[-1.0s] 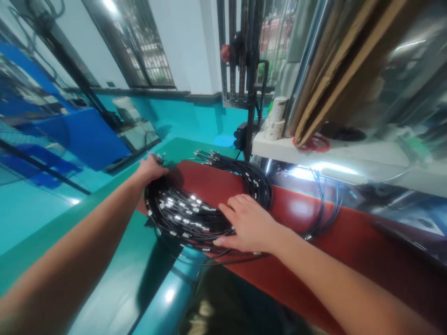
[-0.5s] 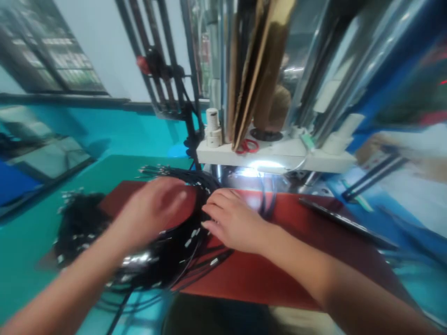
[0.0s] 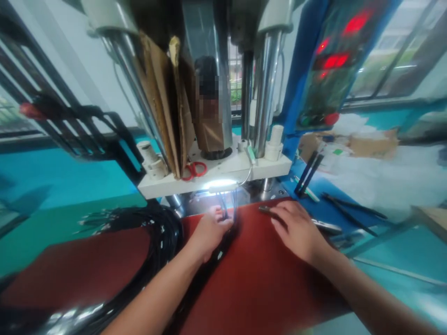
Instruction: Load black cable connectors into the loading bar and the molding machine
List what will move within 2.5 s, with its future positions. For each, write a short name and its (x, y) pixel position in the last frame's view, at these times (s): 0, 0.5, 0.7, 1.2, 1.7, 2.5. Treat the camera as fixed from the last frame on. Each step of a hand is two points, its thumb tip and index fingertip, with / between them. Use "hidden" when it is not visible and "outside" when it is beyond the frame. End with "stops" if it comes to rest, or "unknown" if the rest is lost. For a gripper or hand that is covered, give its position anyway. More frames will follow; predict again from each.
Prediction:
left hand: (235, 222)/(231, 213) (238, 220)/(235, 217) (240, 221)/(237, 220) (240, 221)/(238, 218) (239, 222)/(235, 217) (233, 223)/(232, 218)

